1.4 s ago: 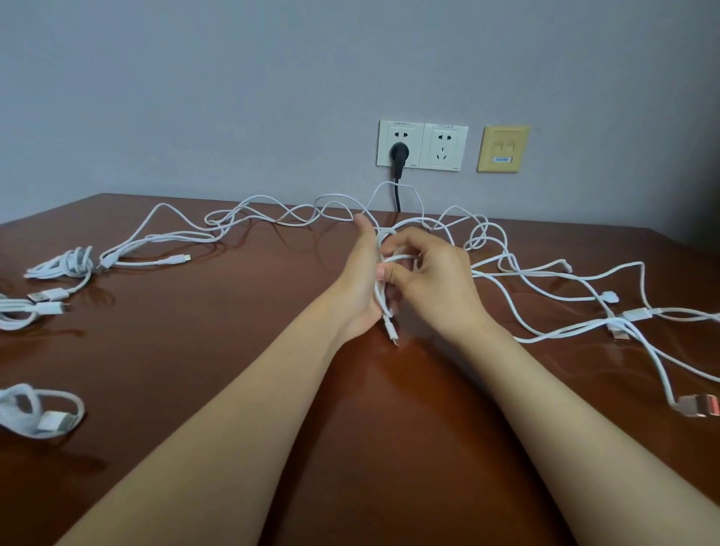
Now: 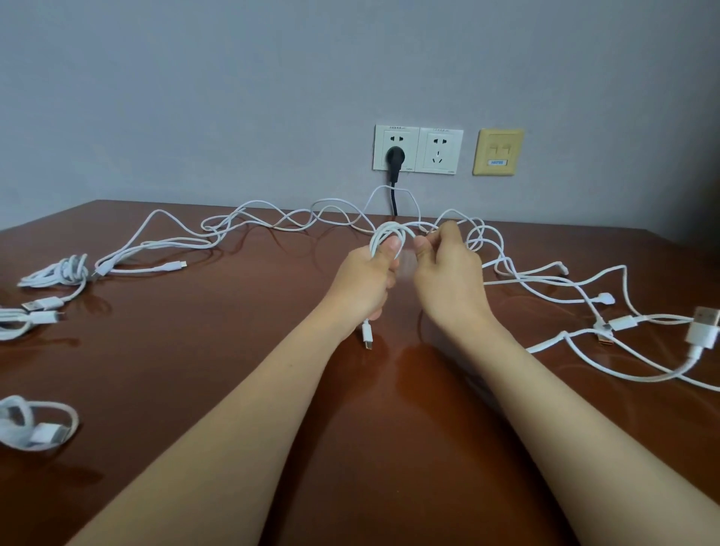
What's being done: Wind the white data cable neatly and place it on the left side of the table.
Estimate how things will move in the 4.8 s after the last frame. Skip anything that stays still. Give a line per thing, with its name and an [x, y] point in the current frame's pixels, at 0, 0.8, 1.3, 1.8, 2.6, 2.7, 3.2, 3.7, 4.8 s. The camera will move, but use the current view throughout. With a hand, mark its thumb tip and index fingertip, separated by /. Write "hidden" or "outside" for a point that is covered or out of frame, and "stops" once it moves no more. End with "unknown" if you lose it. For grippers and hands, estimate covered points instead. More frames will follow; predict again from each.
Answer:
white data cable with orange USB plug: [386, 245] [384, 238] [384, 241] [355, 241] [321, 265] [319, 264] [315, 252] [373, 292] [351, 246]
left hand: [395, 232]/[394, 266] [387, 233]/[388, 245] [390, 240]/[384, 245] [359, 231]/[371, 245] [301, 235]/[314, 240] [299, 236]/[309, 237] [309, 221]/[323, 232] [395, 218]/[400, 287] [367, 249]/[372, 257]
right hand: [422, 234]/[427, 242] [395, 260]/[398, 244] [387, 265]/[389, 244] [387, 271]/[383, 239] [360, 272]/[372, 281] [361, 274]/[383, 284] [392, 287]/[367, 282] [373, 267]/[401, 257] [445, 272]/[434, 233]

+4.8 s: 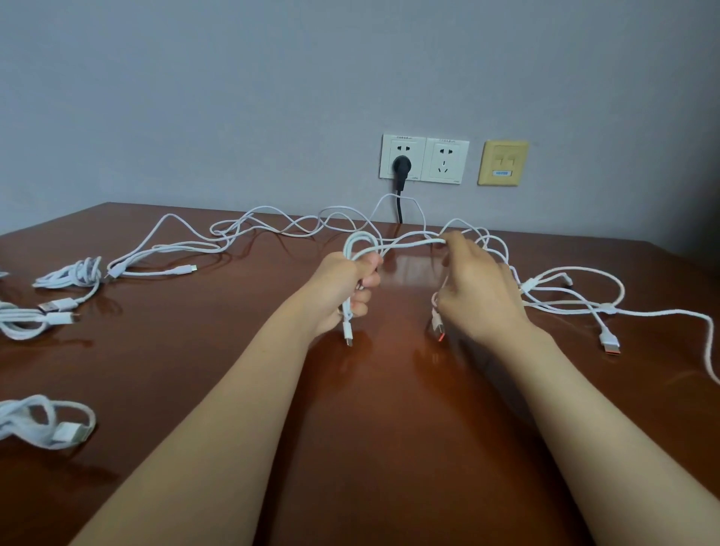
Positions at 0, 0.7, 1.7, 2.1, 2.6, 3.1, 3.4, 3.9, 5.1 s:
white data cable with orange USB plug: [360, 254] [351, 250] [362, 268] [371, 273] [372, 270] [378, 266] [386, 268] [389, 256] [436, 285]
left hand: [375, 258]/[381, 266] [365, 244]/[369, 254] [356, 247]/[374, 258] [366, 254]/[383, 265] [370, 247]/[388, 271] [384, 255]/[392, 283] [390, 265]/[380, 298] [380, 281]/[391, 288] [425, 283]/[428, 306]
right hand: [452, 282]/[441, 243] [428, 230]/[428, 244] [418, 276]/[435, 255] [394, 310]/[406, 306] [440, 264]/[439, 260] [459, 272]/[462, 254] [425, 266]/[436, 193] [392, 262]/[388, 258] [448, 226]/[455, 245]

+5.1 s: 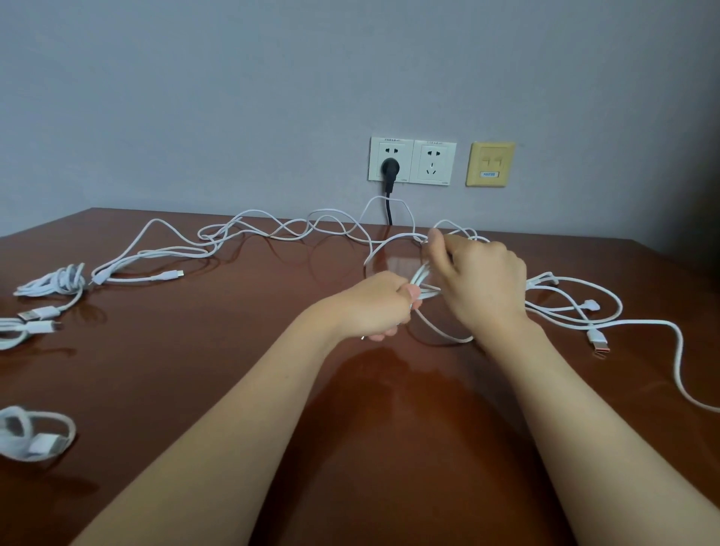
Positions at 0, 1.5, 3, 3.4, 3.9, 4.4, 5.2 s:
white data cable with orange USB plug: [422, 286] [386, 239] [393, 235] [398, 263] [442, 298] [400, 237] [401, 257]
left hand: [411, 284]/[414, 307] [362, 248]/[371, 270] [375, 238]/[376, 253] [376, 268]/[374, 255] [417, 288]/[423, 291] [376, 242]/[379, 239] [397, 263]/[412, 230]
right hand: [433, 228]/[440, 246] [389, 276]/[385, 285] [391, 287]/[399, 310] [393, 263]/[389, 266] [434, 272]/[440, 272] [393, 264]/[405, 284] [419, 240]/[399, 242]

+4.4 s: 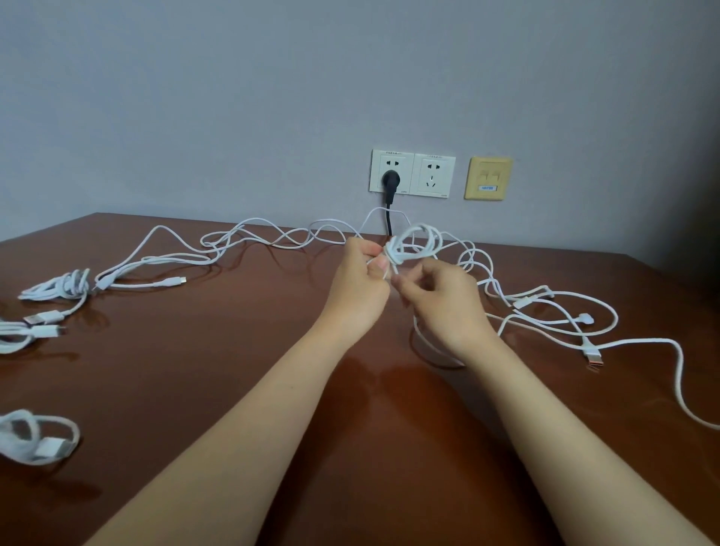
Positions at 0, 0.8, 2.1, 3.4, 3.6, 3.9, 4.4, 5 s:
white data cable with orange USB plug: [401, 249] [401, 269] [412, 289] [412, 293] [397, 292] [399, 294] [411, 304] [349, 299]
left hand: [378, 253]/[381, 250] [397, 275]/[412, 243] [411, 279]/[425, 250] [415, 261]/[419, 245] [395, 267]/[403, 252] [394, 274]/[403, 257] [399, 276]/[403, 266] [327, 291]/[323, 276]
right hand: [394, 276]/[404, 295] [419, 253]/[399, 254] [415, 259]/[421, 267] [406, 251]/[416, 266] [394, 266]/[401, 265] [395, 267]/[399, 264] [403, 278]/[413, 272] [372, 325]/[362, 294]

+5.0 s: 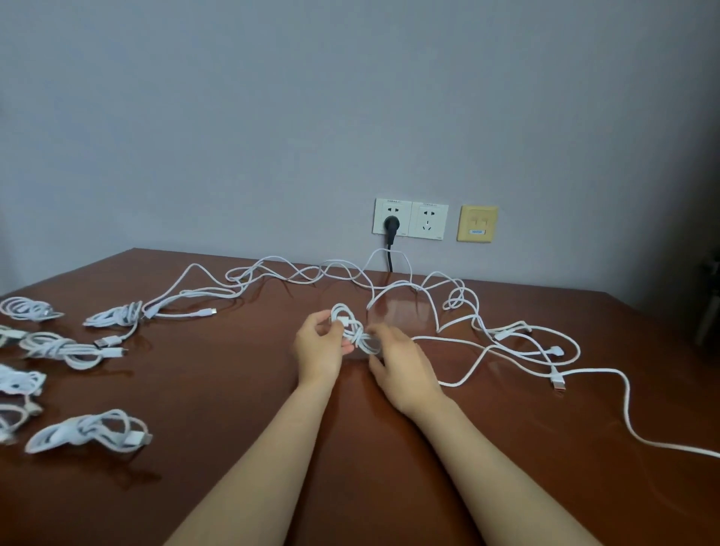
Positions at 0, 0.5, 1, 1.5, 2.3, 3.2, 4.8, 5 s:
white data cable with orange USB plug: [353, 330] [297, 332] [168, 357] [151, 388] [142, 391] stops
white data cable: [489, 348] [489, 348] [489, 348] [489, 348] [489, 348] [432, 312] [404, 326] [422, 336]
left hand: [335, 322]/[332, 310] [277, 315]/[272, 309] [120, 337]/[125, 340] [103, 355]/[108, 343] [278, 351]/[287, 339] [369, 318]/[387, 326] unknown
right hand: [372, 352]/[364, 326] [318, 350]/[312, 329] [188, 371]/[183, 355] [161, 392]/[159, 386] [346, 365]/[340, 343] [432, 346]/[420, 338] [432, 316]/[414, 322] [430, 304]/[418, 324]

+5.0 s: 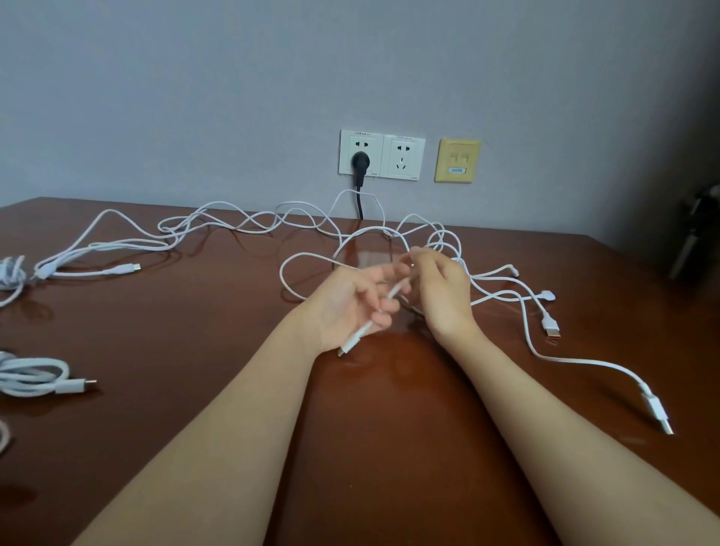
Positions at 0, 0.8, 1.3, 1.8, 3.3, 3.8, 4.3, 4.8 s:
white data cable: [399, 286] [378, 256] [369, 277] [357, 269] [397, 285] [375, 258] [365, 238] [367, 239]
left hand: [388, 299]/[397, 277] [360, 260]/[380, 266] [360, 255]/[379, 270] [327, 233]/[345, 241] [407, 287]/[407, 299] [365, 282]/[380, 274] [361, 238]/[373, 258] [366, 239]/[382, 261]
right hand: [409, 247]/[395, 270] [396, 273]/[391, 270] [376, 292]/[375, 286] [374, 285]/[381, 269] [389, 257]/[418, 247] [400, 252]/[395, 261] [391, 254]/[376, 269] [379, 262]/[376, 289]

